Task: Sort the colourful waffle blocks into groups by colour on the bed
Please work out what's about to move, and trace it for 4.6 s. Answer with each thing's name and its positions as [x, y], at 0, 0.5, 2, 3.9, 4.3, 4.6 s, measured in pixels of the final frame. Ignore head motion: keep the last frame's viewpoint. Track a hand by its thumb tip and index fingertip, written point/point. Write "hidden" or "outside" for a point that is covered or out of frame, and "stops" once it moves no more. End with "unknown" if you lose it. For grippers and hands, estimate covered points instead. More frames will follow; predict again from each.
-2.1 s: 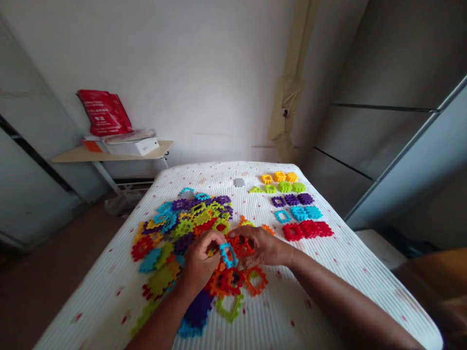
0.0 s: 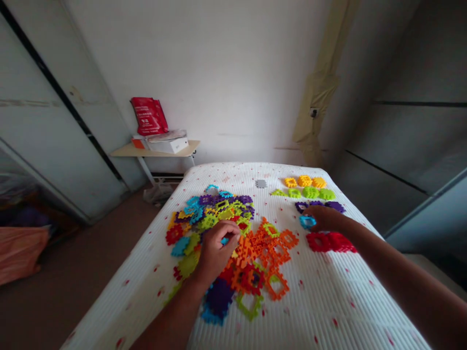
light blue open-frame waffle block: [225, 194] [224, 195] [307, 211] [308, 221] stops
light blue four-pane waffle block: [193, 203] [193, 203] [193, 203] [195, 201] [196, 196] [238, 233]
left hand: [235, 235]/[237, 236] [222, 197]/[220, 192] [249, 239]/[253, 225] [195, 196]/[193, 199] [193, 192]/[193, 197] [235, 222]/[232, 214]
right hand: [314, 229]/[302, 219] [305, 225]/[298, 215] [312, 224]/[299, 208] [301, 228]/[293, 220] [283, 241]/[276, 236] [266, 250]/[260, 227]

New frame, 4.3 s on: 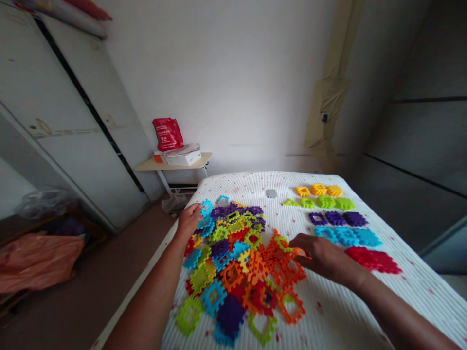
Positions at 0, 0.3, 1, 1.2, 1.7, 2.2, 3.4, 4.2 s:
light blue four-pane waffle block: [207, 207] [251, 246] [310, 233] [347, 223] [345, 232] hidden [352, 233] [352, 233]
light blue open-frame waffle block: [223, 200] [223, 200] [223, 200] [223, 200] [223, 200] [223, 200] hidden [268, 231]
left hand: [204, 204]/[204, 208] [244, 235]/[242, 225] [257, 254]/[246, 232] [243, 247]/[235, 232] [241, 247]/[235, 234] [236, 244]/[231, 232] unknown
right hand: [295, 256]/[288, 251] [277, 265]/[270, 240] [314, 246]/[302, 223] [352, 233]/[337, 214] [351, 241]/[339, 228] unknown

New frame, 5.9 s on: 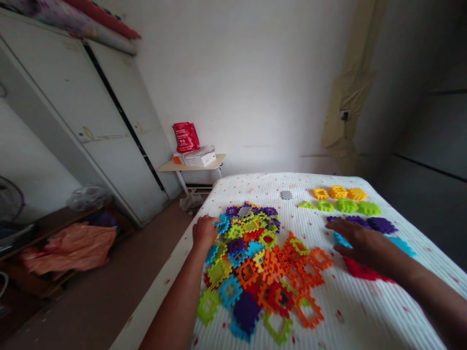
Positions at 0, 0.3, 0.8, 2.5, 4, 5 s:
light blue four-pane waffle block: [221, 220] [221, 215] [274, 245] [369, 239] [377, 243] [377, 243]
light blue four-pane waffle block: hidden hidden [225, 225] [225, 225] [288, 260] [290, 274]
right hand: [338, 243]/[325, 228] [321, 254]/[310, 245] [280, 264]/[276, 236] [378, 233]/[364, 222] [305, 273]/[304, 264] [295, 292]/[289, 265]

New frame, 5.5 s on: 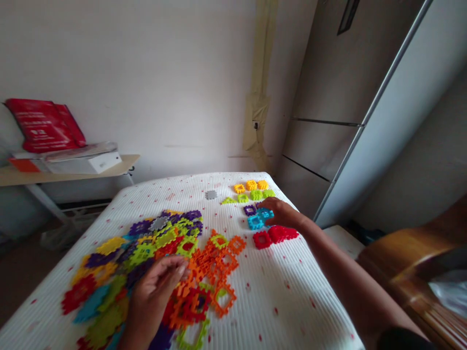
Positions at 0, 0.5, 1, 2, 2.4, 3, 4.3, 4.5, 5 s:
light blue solid waffle block: [168, 265] [168, 265] [168, 265] [168, 265] [164, 262] [158, 261] [204, 274] [261, 218] [284, 211]
left hand: [185, 267]/[180, 262] [182, 269]/[179, 266] [125, 269]/[127, 263] [156, 280]/[167, 269] [154, 276]/[161, 270] [144, 279]/[154, 266] [179, 278]/[162, 251] [161, 275]/[141, 252] [159, 273]/[146, 254]
right hand: [266, 224]/[256, 210] [272, 223]/[262, 213] [267, 215]/[263, 206] [219, 285]/[218, 286] [221, 283]/[219, 286] [220, 284]/[217, 286] [212, 283]/[202, 259] [264, 227]/[257, 210] [286, 219]/[280, 207]

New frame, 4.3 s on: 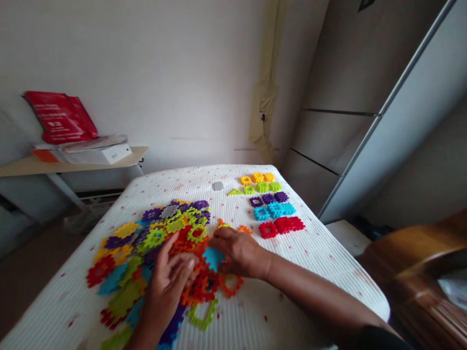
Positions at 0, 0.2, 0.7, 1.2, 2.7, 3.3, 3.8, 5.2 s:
light blue solid waffle block: [214, 258] [268, 208] [291, 203] [287, 206] stops
light blue four-pane waffle block: hidden hidden hidden hidden [154, 253] [206, 279] [219, 267] [271, 209]
left hand: [190, 260]/[173, 235] [174, 257]/[155, 236] [172, 255]/[160, 238] [171, 255]/[162, 239] [143, 262]/[142, 255] [199, 265]/[186, 238] [208, 264]/[188, 238] [193, 260]/[181, 240]
right hand: [221, 267]/[211, 244] [270, 217]/[264, 201] [293, 211]/[287, 199] [291, 213]/[283, 202] [230, 255]/[224, 254] [210, 289]/[193, 265] [228, 272]/[214, 253] [280, 214]/[268, 204]

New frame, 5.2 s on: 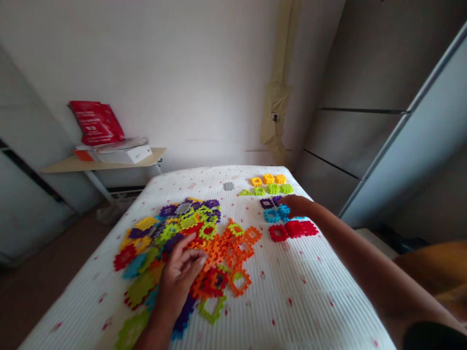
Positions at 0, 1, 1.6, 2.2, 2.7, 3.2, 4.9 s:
light blue solid waffle block: [135, 265] [140, 263] [182, 250] [224, 260] [227, 256] [225, 259] [301, 210]
left hand: [205, 255]/[195, 236] [139, 269]/[133, 258] [181, 262]/[173, 241] [215, 265]/[216, 245] [219, 264]/[216, 244] [225, 266]/[213, 242] [170, 252]/[163, 240]
right hand: [293, 217]/[279, 206] [240, 253]/[235, 251] [241, 252]/[233, 246] [234, 258]/[225, 248] [230, 266]/[225, 244] [228, 263]/[220, 247] [299, 210]/[295, 204]

